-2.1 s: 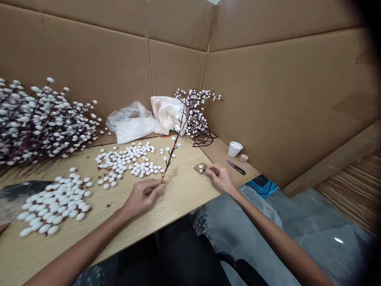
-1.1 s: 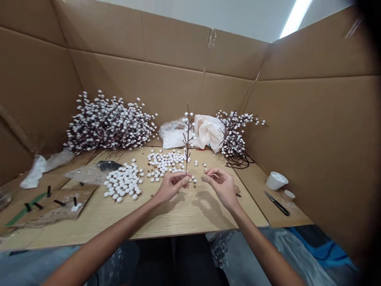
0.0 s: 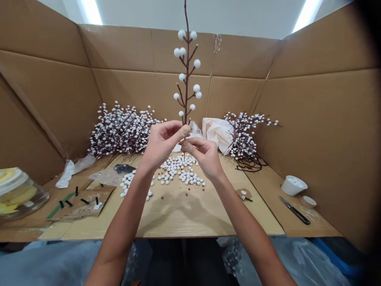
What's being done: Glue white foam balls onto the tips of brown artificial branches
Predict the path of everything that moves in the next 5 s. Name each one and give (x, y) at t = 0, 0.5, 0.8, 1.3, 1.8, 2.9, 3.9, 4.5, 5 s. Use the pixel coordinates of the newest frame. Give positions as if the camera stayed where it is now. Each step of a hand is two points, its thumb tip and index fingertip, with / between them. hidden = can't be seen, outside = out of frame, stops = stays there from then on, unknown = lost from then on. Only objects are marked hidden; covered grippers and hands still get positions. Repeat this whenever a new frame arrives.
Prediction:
brown branch with white balls: (187, 79) (185, 83) (184, 94) (190, 85) (208, 88) (217, 104) (210, 102) (201, 95) (185, 96)
white foam ball: hidden hidden (191, 179) (197, 128) (205, 120) (207, 127) (202, 126) (199, 122) (187, 112)
left hand: (193, 128)/(192, 132) (190, 120)/(191, 123) (189, 122)/(191, 125) (192, 124)/(192, 128) (200, 133)/(199, 135) (204, 139)/(205, 138) (200, 133)/(203, 136) (201, 129)/(200, 133) (185, 122)/(189, 123)
right hand: (184, 144)/(181, 144) (188, 179)/(184, 179) (189, 184)/(186, 183) (198, 128)/(193, 127) (208, 117)/(210, 122) (209, 126)/(210, 127) (203, 125)/(203, 126) (209, 120)/(200, 122) (180, 149)/(182, 148)

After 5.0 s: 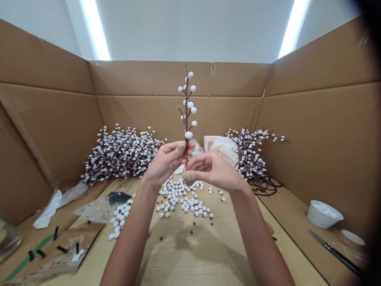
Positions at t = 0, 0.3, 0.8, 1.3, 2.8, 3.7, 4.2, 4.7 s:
brown branch with white balls: (186, 118) (177, 116) (148, 125) (150, 121) (169, 133) (194, 139) (192, 142) (191, 143)
white foam ball: (189, 135) (178, 131) hidden hidden hidden hidden hidden hidden
white foam ball: hidden hidden hidden hidden (189, 158) (204, 147) (202, 149) (198, 149)
left hand: (188, 146)/(192, 146) (161, 141)/(172, 132) (160, 135)/(160, 138) (163, 138)/(164, 143) (180, 149)/(177, 153) (203, 158)/(197, 160) stops
right hand: (182, 181)/(184, 178) (173, 185)/(178, 183) (167, 184)/(168, 189) (166, 183)/(167, 186) (190, 162)/(189, 158) (207, 149)/(204, 143) (204, 150)/(200, 146) (200, 150)/(197, 146)

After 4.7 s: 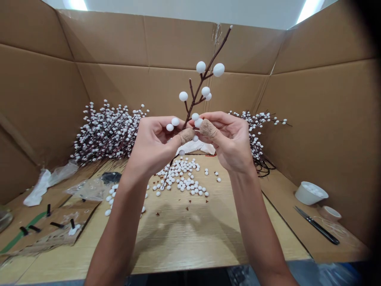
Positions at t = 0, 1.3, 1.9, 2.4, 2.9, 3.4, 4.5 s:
brown branch with white balls: (190, 114) (172, 104) (171, 102) (143, 117) (146, 123) (148, 130) (182, 145)
white foam ball: (198, 123) (183, 106) (177, 94) hidden hidden hidden hidden
left hand: (206, 134)/(197, 136) (184, 119)/(181, 122) (150, 100)/(171, 108) (142, 99)/(140, 97) (144, 99)/(147, 103) (151, 104)/(153, 112) (197, 127)/(196, 130)
right hand: (200, 123)/(196, 120) (189, 157)/(182, 144) (171, 173)/(169, 166) (152, 185)/(165, 180) (152, 184)/(162, 182) (162, 195)/(156, 191) (213, 117)/(211, 114)

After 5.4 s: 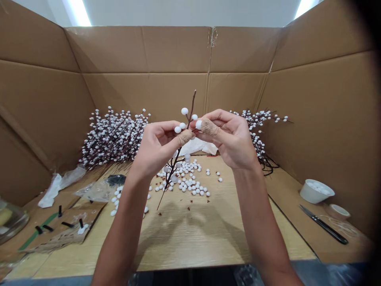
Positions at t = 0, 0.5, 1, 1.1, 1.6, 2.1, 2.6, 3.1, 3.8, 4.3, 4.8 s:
brown branch with white balls: (179, 149) (177, 150) (176, 150) (177, 149) (179, 147) (172, 155) (163, 153) (124, 147) (141, 157) (178, 166) (182, 166)
white foam ball: (199, 125) (194, 126) (191, 127) (191, 127) (196, 124) (182, 134) (170, 134) (127, 126) (155, 137) (193, 156) (197, 156)
white foam ball: hidden hidden hidden hidden hidden hidden hidden hidden (168, 149) (210, 119) (208, 121)
left hand: (198, 135)/(195, 136) (199, 134)/(193, 135) (200, 133)/(192, 136) (200, 133)/(193, 135) (189, 138)/(189, 130) (178, 120)/(178, 119) (165, 117)/(166, 120) (118, 105)/(121, 110) (152, 115)/(156, 119) (201, 139)/(199, 138) (207, 142)/(205, 136)
right hand: (202, 124)/(200, 123) (197, 126)/(195, 125) (194, 127)/(193, 126) (194, 127)/(193, 126) (199, 125)/(197, 122) (185, 138)/(183, 131) (182, 135)/(182, 129) (148, 199)/(149, 197) (169, 151)/(166, 147) (215, 118)/(210, 117) (213, 120)/(206, 119)

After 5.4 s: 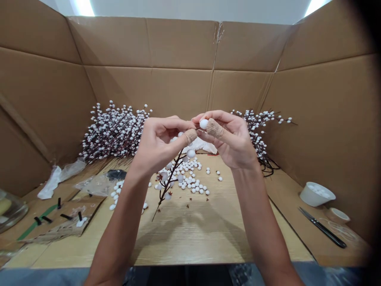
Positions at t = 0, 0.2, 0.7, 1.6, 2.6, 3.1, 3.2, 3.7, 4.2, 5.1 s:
brown branch with white balls: (176, 164) (171, 167) (170, 171) (146, 157) (141, 123) hidden hidden hidden hidden hidden
white foam ball: (191, 153) (189, 153) (188, 152) (154, 125) hidden hidden hidden hidden hidden hidden
white foam ball: (204, 124) (201, 124) (196, 124) (142, 97) (136, 104) hidden hidden hidden hidden hidden
left hand: (204, 135)/(203, 133) (200, 135)/(201, 135) (196, 134)/(201, 136) (149, 108)/(149, 107) (124, 113)/(126, 117) (158, 131)/(159, 130) (157, 129)/(156, 131) (166, 130)/(156, 138) (186, 129)/(172, 139) (199, 140)/(198, 141)
right hand: (206, 122)/(201, 122) (202, 122)/(198, 122) (197, 123)/(194, 121) (153, 207)/(155, 202) (134, 167)/(144, 170) unknown

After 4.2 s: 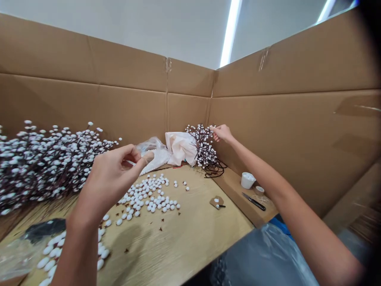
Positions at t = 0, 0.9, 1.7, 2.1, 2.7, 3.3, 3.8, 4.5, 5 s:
brown branch with white balls: hidden (191, 107) (158, 167) (159, 170) (165, 168) (166, 167) (166, 168) (165, 170) (161, 166)
left hand: (153, 157)/(139, 168) (166, 163)/(165, 163) (170, 198)/(170, 203) (172, 202)/(172, 208) stops
right hand: (211, 128)/(214, 135) (199, 132)/(198, 135) (172, 202)/(172, 200) (175, 196)/(179, 196) (173, 199)/(179, 198) (173, 199)/(172, 205) (173, 200)/(169, 201) (173, 199)/(173, 203) (194, 182)/(198, 183)

